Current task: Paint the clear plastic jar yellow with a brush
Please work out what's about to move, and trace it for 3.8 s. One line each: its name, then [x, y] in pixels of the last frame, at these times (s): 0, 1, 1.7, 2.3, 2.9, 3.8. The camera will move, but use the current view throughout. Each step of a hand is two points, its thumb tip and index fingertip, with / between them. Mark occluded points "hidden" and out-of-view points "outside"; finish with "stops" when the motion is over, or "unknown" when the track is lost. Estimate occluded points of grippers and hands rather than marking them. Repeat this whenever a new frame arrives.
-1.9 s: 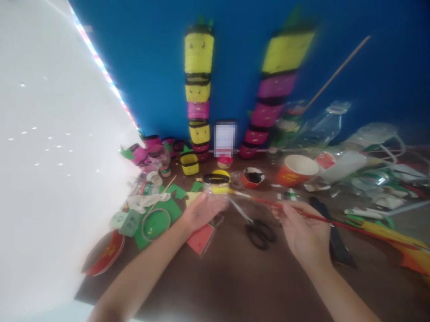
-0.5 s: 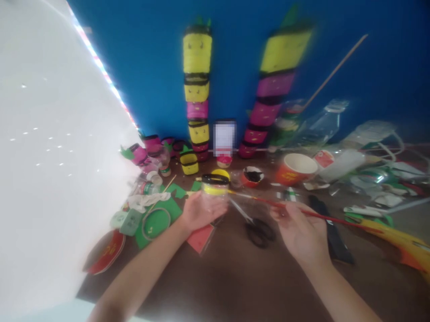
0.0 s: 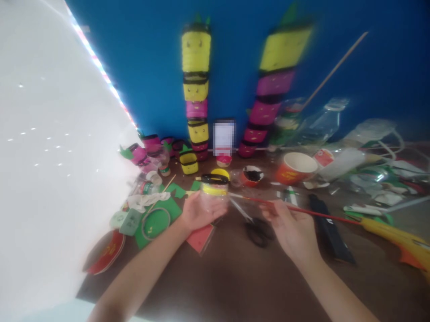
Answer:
clear plastic jar with black rim and yellow paint: [214, 188] [215, 187] [214, 188] [203, 185] [203, 184] [213, 184]
long red paintbrush: [292, 209] [294, 211] [295, 210] [297, 200] [261, 178] [291, 204]
left hand: [201, 191]/[220, 191] [201, 189]/[221, 191] [200, 188]/[220, 190] [191, 184]/[209, 182] [192, 183]/[211, 183] [208, 194]/[215, 188]
right hand: [275, 200]/[270, 203] [280, 205]/[276, 203] [279, 201]/[276, 201] [282, 192]/[279, 193] [236, 177]/[235, 183] [277, 198]/[275, 199]

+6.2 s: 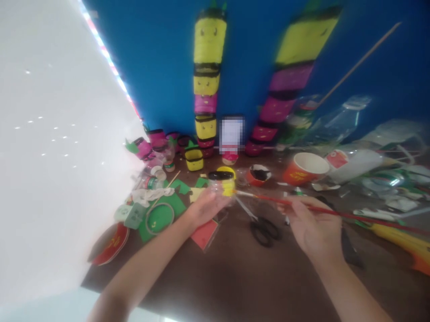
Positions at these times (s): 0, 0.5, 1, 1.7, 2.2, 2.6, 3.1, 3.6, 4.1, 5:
long red paintbrush: [308, 207] [311, 205] [308, 206] [304, 208] [307, 217] [305, 220] [309, 215] [306, 220] [304, 221] [296, 237]
left hand: [216, 194]/[224, 184] [214, 192]/[224, 182] [212, 190]/[222, 182] [208, 187]/[225, 183] [214, 192]/[218, 185] [215, 193]/[221, 185] [214, 191]/[222, 182] [216, 193]/[221, 180] stops
right hand: [293, 202]/[291, 200] [297, 199]/[295, 198] [293, 199]/[290, 198] [287, 201]/[284, 200] [286, 208]/[289, 210] [283, 212]/[285, 213] [287, 207]/[290, 209] [283, 209]/[286, 213] [280, 208]/[285, 214] [276, 220]/[282, 231]

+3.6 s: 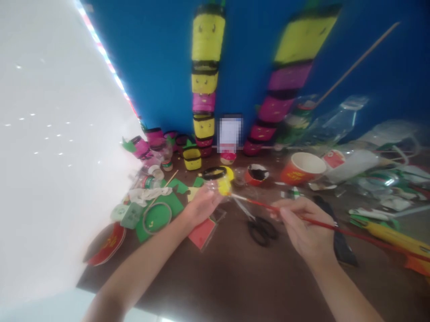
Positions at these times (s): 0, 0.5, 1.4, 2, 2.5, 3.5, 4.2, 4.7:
long red paintbrush: [302, 219] [301, 220] [292, 236] [291, 237] [288, 237] [286, 245] [289, 240] [296, 232]
right hand: [280, 209]/[283, 212] [277, 208]/[282, 214] [273, 220]/[279, 230] [276, 219]/[280, 230] [271, 220]/[267, 221] [270, 227]/[262, 229] [268, 220]/[266, 224] [276, 214]/[272, 214]

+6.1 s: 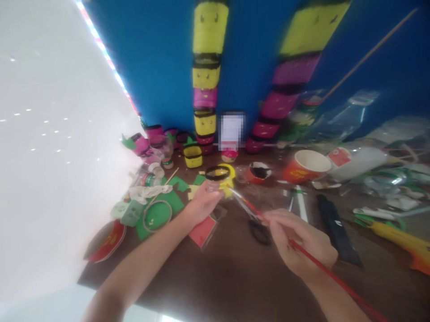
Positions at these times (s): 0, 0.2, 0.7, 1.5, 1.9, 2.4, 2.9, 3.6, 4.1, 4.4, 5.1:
long red paintbrush: [290, 241] [294, 244] [290, 246] [292, 246] [288, 246] [294, 246] [288, 241] [287, 242] [305, 229] [303, 217] [298, 235]
left hand: [219, 193]/[220, 177] [220, 193]/[220, 177] [220, 193]/[219, 181] [217, 190]/[217, 181] [216, 189]/[216, 181] [215, 188]/[216, 181] [218, 191]/[220, 181] [216, 190]/[219, 180] [212, 186]/[217, 186] [212, 187]/[218, 188] [216, 194]/[223, 183]
right hand: [274, 221]/[267, 224] [275, 222]/[267, 223] [271, 222]/[263, 223] [273, 223]/[265, 226] [272, 223]/[264, 224] [275, 223]/[265, 223] [271, 219]/[261, 215] [270, 220]/[261, 220] [300, 213]/[279, 208] [292, 200]/[286, 201] [273, 214]/[269, 211]

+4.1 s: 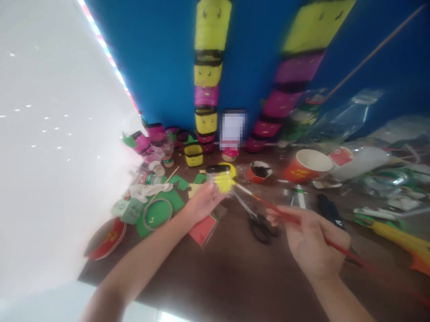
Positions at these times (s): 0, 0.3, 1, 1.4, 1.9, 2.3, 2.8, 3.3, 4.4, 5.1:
long red paintbrush: [306, 228] [304, 215] [298, 233] [297, 233] [296, 233] [299, 234] [304, 232] [295, 238] [291, 238] [305, 232]
left hand: [213, 184]/[217, 184] [212, 185]/[219, 186] [217, 192]/[224, 181] [218, 194]/[220, 184] [218, 193]/[222, 183] [215, 190]/[220, 177] [212, 184]/[218, 182] [214, 189]/[221, 180] [215, 190]/[222, 181] [212, 185]/[218, 178]
right hand: [301, 212]/[280, 207] [293, 199]/[287, 200] [274, 213]/[269, 210] [273, 212]/[268, 208] [271, 212]/[266, 211] [273, 213]/[270, 216] [285, 215]/[278, 208] [272, 217]/[266, 213] [269, 218]/[265, 214] [278, 211]/[276, 211]

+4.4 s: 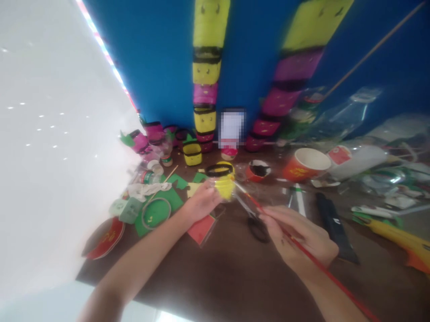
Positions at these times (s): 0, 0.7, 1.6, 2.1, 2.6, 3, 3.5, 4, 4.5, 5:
clear plastic jar with black rim and yellow paint: [221, 182] [217, 178] [220, 180] [222, 181] [223, 184] [224, 184] [223, 182] [220, 179] [205, 173] [208, 171]
long red paintbrush: [289, 236] [303, 230] [301, 213] [305, 223] [303, 226] [302, 226] [299, 226] [293, 207] [285, 188] [278, 175]
left hand: [213, 189]/[220, 179] [210, 184]/[217, 177] [210, 182]/[223, 177] [212, 186]/[223, 179] [215, 193]/[219, 182] [218, 196]/[223, 180] [218, 195]/[222, 178] [212, 185]/[217, 177] [192, 172]/[207, 171] [192, 171]/[208, 171]
right hand: [267, 216]/[263, 213] [276, 209]/[274, 209] [286, 201]/[284, 198] [279, 208]/[281, 206] [277, 204]/[275, 204] [274, 205]/[274, 203] [271, 205]/[270, 205] unknown

